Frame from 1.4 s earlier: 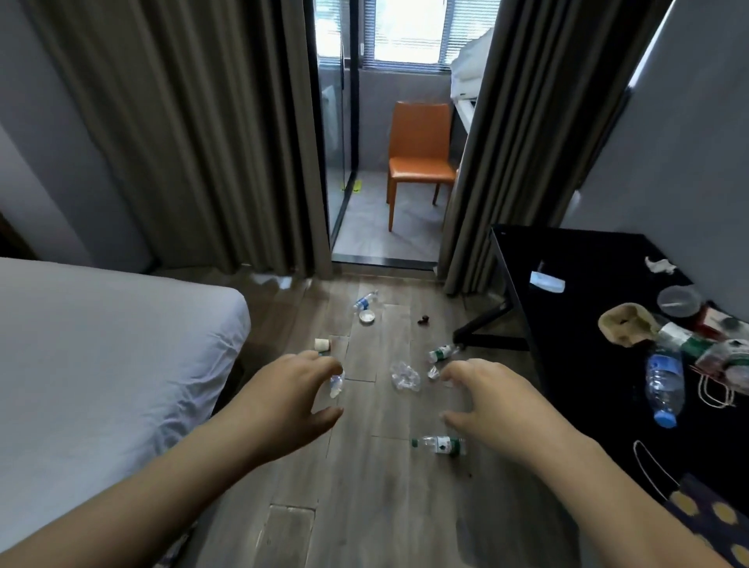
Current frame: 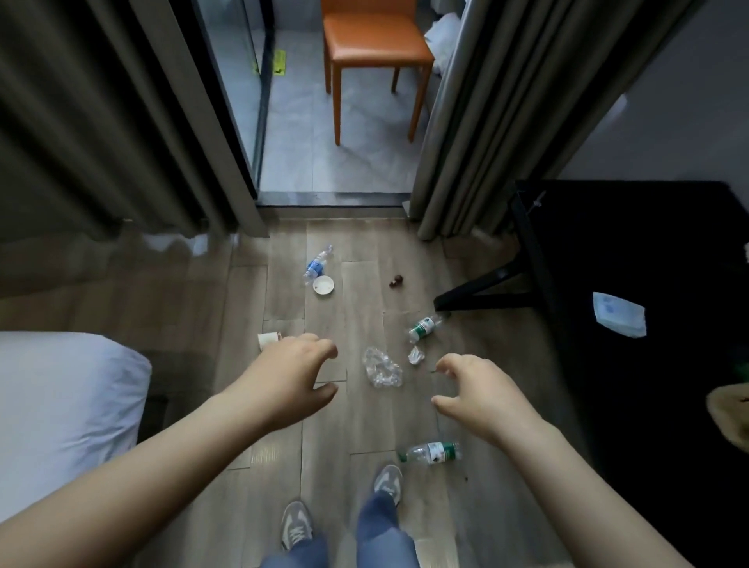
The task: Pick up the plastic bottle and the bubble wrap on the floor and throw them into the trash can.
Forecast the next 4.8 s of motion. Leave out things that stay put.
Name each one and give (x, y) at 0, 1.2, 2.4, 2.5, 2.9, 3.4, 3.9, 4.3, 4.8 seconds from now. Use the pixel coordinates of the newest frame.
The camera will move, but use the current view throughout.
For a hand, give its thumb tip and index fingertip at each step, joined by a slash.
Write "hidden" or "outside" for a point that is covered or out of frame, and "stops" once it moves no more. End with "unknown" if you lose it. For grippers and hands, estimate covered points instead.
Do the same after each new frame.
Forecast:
clear crumpled bubble wrap: (382, 368) (374, 365) (381, 365) (379, 365) (376, 363) (372, 362) (357, 373) (345, 375) (346, 377)
left hand: (340, 374)/(339, 349) (341, 383)/(340, 375) (354, 378)/(354, 368) (353, 378)/(353, 368) (348, 378)/(347, 368) (340, 379)/(339, 371) (316, 386)/(312, 377) (305, 387)/(294, 373) (298, 392)/(281, 364)
right hand: (432, 393)/(433, 362) (370, 382)/(375, 363) (382, 374)/(398, 349) (377, 377)/(391, 347) (370, 380)/(384, 347) (368, 371)/(376, 358) (354, 381)/(358, 369) (342, 385)/(346, 372) (342, 387)/(347, 373)

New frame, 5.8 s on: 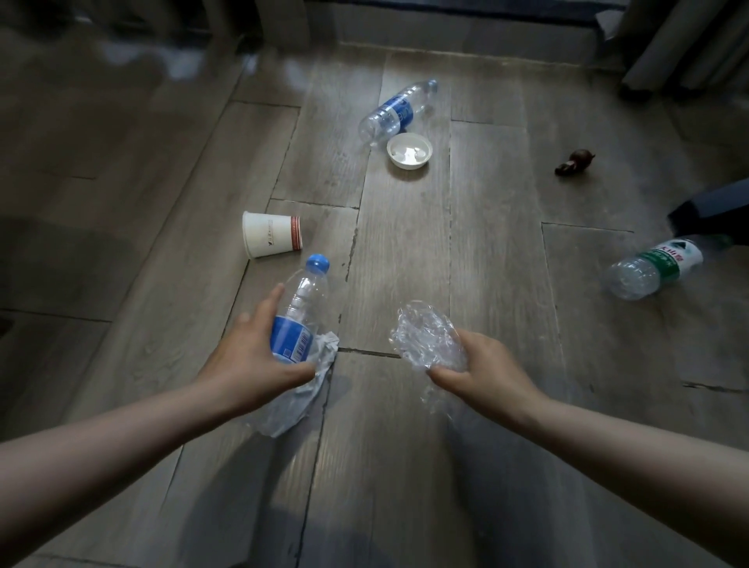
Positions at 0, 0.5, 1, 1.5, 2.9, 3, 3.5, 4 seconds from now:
clear crumpled bubble wrap: (428, 344) (546, 287) hidden hidden hidden hidden hidden hidden
blue-label plastic bottle: (293, 337) (381, 299) hidden hidden hidden hidden hidden hidden
left hand: (314, 367)/(281, 277) (423, 314)/(389, 207) unknown
right hand: (431, 367)/(434, 352) (542, 313)/(553, 299) unknown

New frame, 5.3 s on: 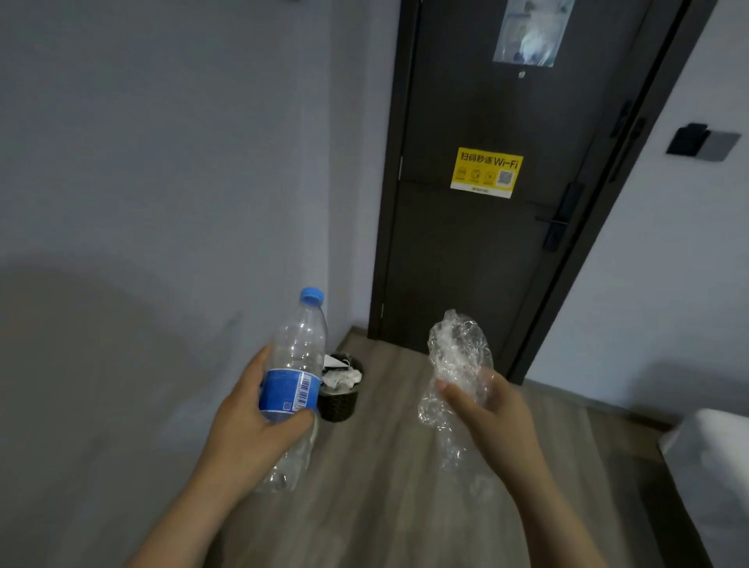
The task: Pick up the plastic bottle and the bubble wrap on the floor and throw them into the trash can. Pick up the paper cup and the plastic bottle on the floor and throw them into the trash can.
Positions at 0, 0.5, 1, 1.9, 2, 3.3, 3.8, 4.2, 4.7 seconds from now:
clear crumpled bubble wrap: (458, 377) (412, 291) (361, 267) (335, 322) (335, 334) (327, 370) (328, 364) (328, 364) hidden
blue-label plastic bottle: (293, 390) (312, 322) (292, 324) (302, 422) (301, 432) (284, 450) (284, 450) (284, 450) hidden
left hand: (305, 416)/(285, 344) (328, 311)/(307, 274) (309, 291)/(285, 278) (312, 374)/(297, 380) (311, 385)/(296, 392) (314, 384)/(303, 388) (303, 354)/(292, 356) (277, 284)/(261, 282) (272, 217)/(245, 210)
right hand: (441, 384)/(449, 385) (400, 295)/(407, 299) (354, 269)/(359, 266) (333, 325)/(338, 325) (334, 336)/(338, 336) (332, 369)/(332, 362) (316, 337)/(312, 334) (288, 275)/(274, 270) (274, 202)/(255, 194)

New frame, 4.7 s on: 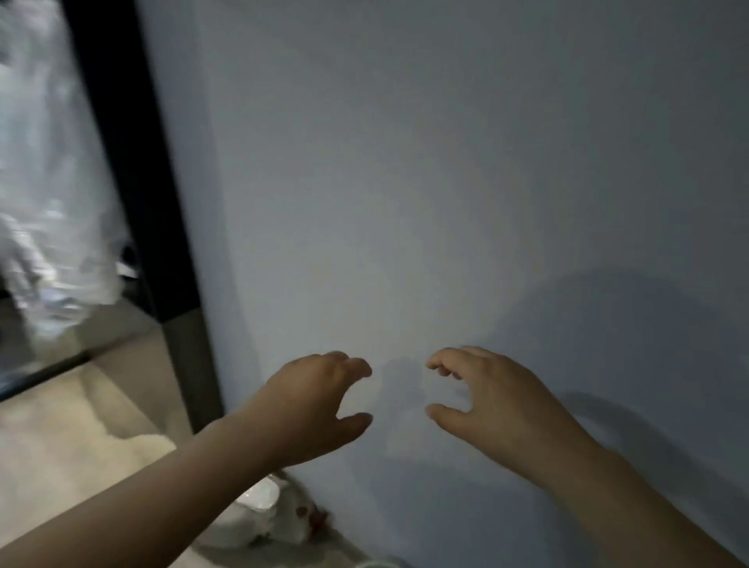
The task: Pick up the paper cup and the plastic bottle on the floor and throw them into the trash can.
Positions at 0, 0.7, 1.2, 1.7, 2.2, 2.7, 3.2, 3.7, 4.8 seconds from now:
left hand: (378, 409)/(380, 362) outside outside outside outside outside outside outside outside
right hand: (420, 401)/(417, 360) outside outside outside outside outside outside outside outside

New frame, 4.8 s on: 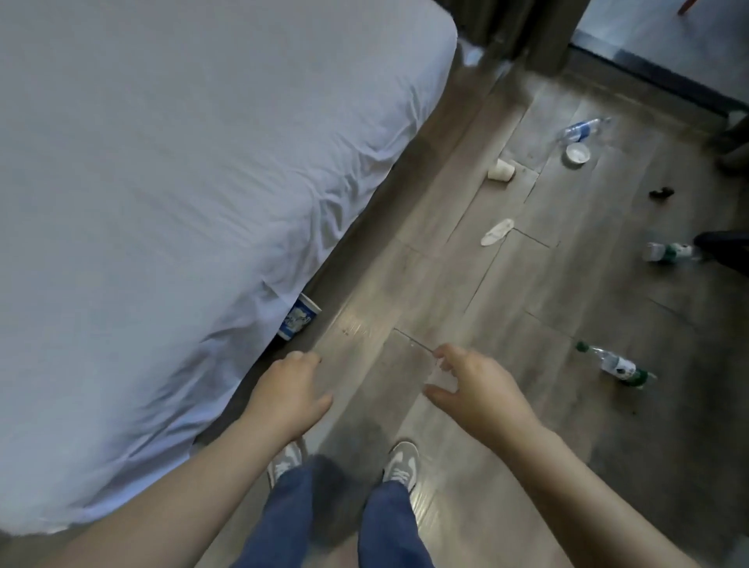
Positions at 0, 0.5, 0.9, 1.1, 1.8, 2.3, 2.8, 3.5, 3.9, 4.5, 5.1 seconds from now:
blue paper cup: (297, 317) (297, 317) (297, 317) (305, 318) (329, 339) (386, 325) (595, 327) (684, 282) (653, 284) (603, 309) (623, 308)
green-label plastic bottle: (617, 365) (617, 365) (617, 365) (617, 365) (617, 365) (617, 365) (617, 365) (617, 365) (617, 365) (616, 363) (652, 371)
left hand: (332, 389)/(319, 363) (318, 345)/(304, 318) (310, 341)/(294, 309) (311, 339)/(296, 311) (341, 347)/(328, 326) (411, 332)/(395, 301) (652, 346)/(619, 303) (732, 293)/(710, 265) (688, 296)/(675, 272) (624, 317)/(615, 298) (648, 318)/(640, 298)
right hand: (421, 385)/(431, 353) (375, 352)/(381, 333) (363, 355)/(369, 340) (367, 353)/(375, 340) (381, 355)/(390, 344) (458, 360)/(474, 349) (696, 420)/(708, 410) outside (692, 349)/(699, 361) (623, 354)/(624, 377) (652, 356)/(657, 372)

